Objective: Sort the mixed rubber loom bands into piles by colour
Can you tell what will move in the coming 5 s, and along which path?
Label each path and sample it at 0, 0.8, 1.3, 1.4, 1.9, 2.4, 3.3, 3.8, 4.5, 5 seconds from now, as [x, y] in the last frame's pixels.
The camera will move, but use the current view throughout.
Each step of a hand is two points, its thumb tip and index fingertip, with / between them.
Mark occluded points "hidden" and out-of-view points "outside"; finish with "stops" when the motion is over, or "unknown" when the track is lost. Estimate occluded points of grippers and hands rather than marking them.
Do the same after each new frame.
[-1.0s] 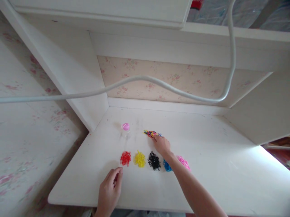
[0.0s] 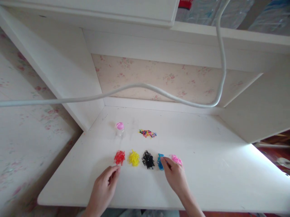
red loom band: hidden hidden hidden hidden hidden hidden hidden hidden [144, 134] [138, 142]
left hand: [120, 172]/[121, 168] [148, 137]/[145, 137] [148, 136]/[145, 136] [148, 136]/[145, 136] [146, 135]/[143, 135] [140, 137]/[138, 138] [113, 158]/[112, 157] [107, 162]/[107, 161] stops
right hand: [162, 159]/[161, 166] [170, 178]/[165, 177] [169, 178]/[165, 177] [169, 178]/[165, 177] [169, 178]/[165, 177] [169, 178]/[165, 177] [168, 176]/[165, 177] [146, 141]/[146, 140] [146, 135]/[146, 136] [140, 144]/[139, 145]

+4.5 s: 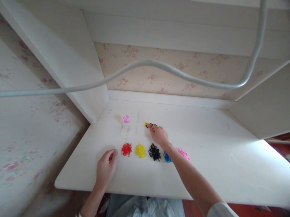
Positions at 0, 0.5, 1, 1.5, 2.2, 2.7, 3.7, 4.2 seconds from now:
red loom band: [150, 128] [144, 135] [132, 144] hidden hidden hidden hidden hidden
yellow loom band: hidden hidden hidden hidden [145, 125] [142, 141] hidden hidden
left hand: [117, 153]/[117, 152] [117, 153]/[117, 152] [116, 153]/[117, 152] [133, 147]/[134, 146] [146, 127]/[144, 128] [141, 139]/[141, 141] [120, 161]/[121, 160] [123, 164]/[125, 163]
right hand: [152, 128]/[152, 130] [147, 137]/[145, 138] [136, 146]/[136, 150] [177, 169]/[175, 167] [179, 171]/[176, 168] [178, 172]/[175, 169] [154, 133]/[152, 132] [149, 125]/[149, 125]

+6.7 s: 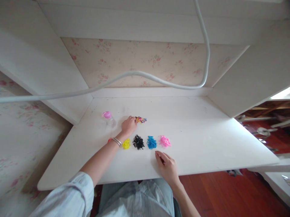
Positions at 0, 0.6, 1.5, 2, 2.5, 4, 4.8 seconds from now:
left hand: [137, 120]/[136, 121] [137, 121]/[136, 121] [133, 120]/[134, 121] [132, 121]/[134, 121] [132, 121]/[135, 119] [107, 152]/[108, 148] [102, 156]/[102, 153]
right hand: [158, 155]/[155, 154] [158, 155]/[154, 154] [157, 155]/[154, 154] [157, 156]/[154, 154] [157, 155]/[154, 154] [137, 135]/[136, 135] [128, 133]/[129, 136]

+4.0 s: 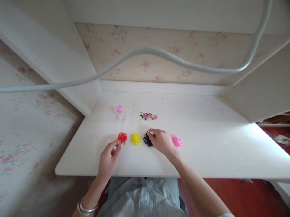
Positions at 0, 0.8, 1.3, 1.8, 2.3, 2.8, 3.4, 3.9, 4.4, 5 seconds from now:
yellow loom band: hidden [138, 129] [138, 135] hidden hidden hidden hidden hidden hidden hidden
yellow loom band: hidden hidden hidden hidden hidden [147, 120] [136, 138] hidden hidden hidden
red loom band: [141, 121] [141, 121] [141, 121] [141, 121] [141, 121] [141, 121] [141, 121] [141, 121] [142, 120] [121, 135]
left hand: [120, 146]/[120, 143] [114, 150]/[114, 147] [113, 149]/[113, 147] [138, 135]/[139, 134] [154, 122]/[153, 121] [149, 122]/[148, 121] [136, 140]/[136, 140] [123, 148]/[123, 146] [118, 151]/[119, 149] [118, 151]/[120, 150]
right hand: [150, 133]/[148, 132] [140, 129]/[140, 132] [142, 134]/[142, 141] [171, 149]/[167, 150] [172, 156]/[167, 154] [172, 157]/[167, 155] [170, 157]/[166, 155] [156, 136]/[153, 137] [143, 121]/[143, 122] [122, 135]/[124, 139]

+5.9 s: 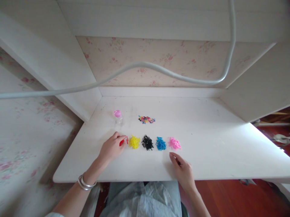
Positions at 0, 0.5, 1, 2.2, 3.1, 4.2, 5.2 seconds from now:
left hand: [124, 141]/[127, 138] [127, 140]/[128, 143] [122, 142]/[127, 143] [128, 132]/[131, 134] [140, 119]/[139, 120] [137, 121]/[137, 122] [140, 120]/[138, 120]

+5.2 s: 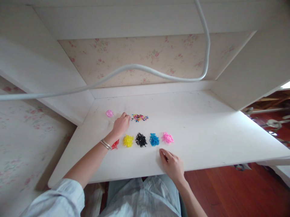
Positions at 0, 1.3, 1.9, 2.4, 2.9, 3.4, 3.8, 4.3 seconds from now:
black loom band: [131, 119] [139, 134] hidden hidden hidden hidden hidden hidden
black loom band: hidden hidden hidden [134, 123] [134, 126] [141, 133] hidden hidden
left hand: [131, 118]/[130, 119] [139, 132]/[139, 135] [122, 139]/[125, 140] [107, 153]/[110, 154] [108, 153]/[111, 154] [110, 152]/[113, 153] [129, 132]/[130, 133] [135, 120]/[135, 121]
right hand: [162, 153]/[160, 151] [162, 153]/[160, 151] [159, 145]/[157, 145] [136, 124]/[137, 125] [137, 125]/[138, 128] [143, 132]/[142, 134] [153, 145]/[152, 147] [164, 150]/[163, 150]

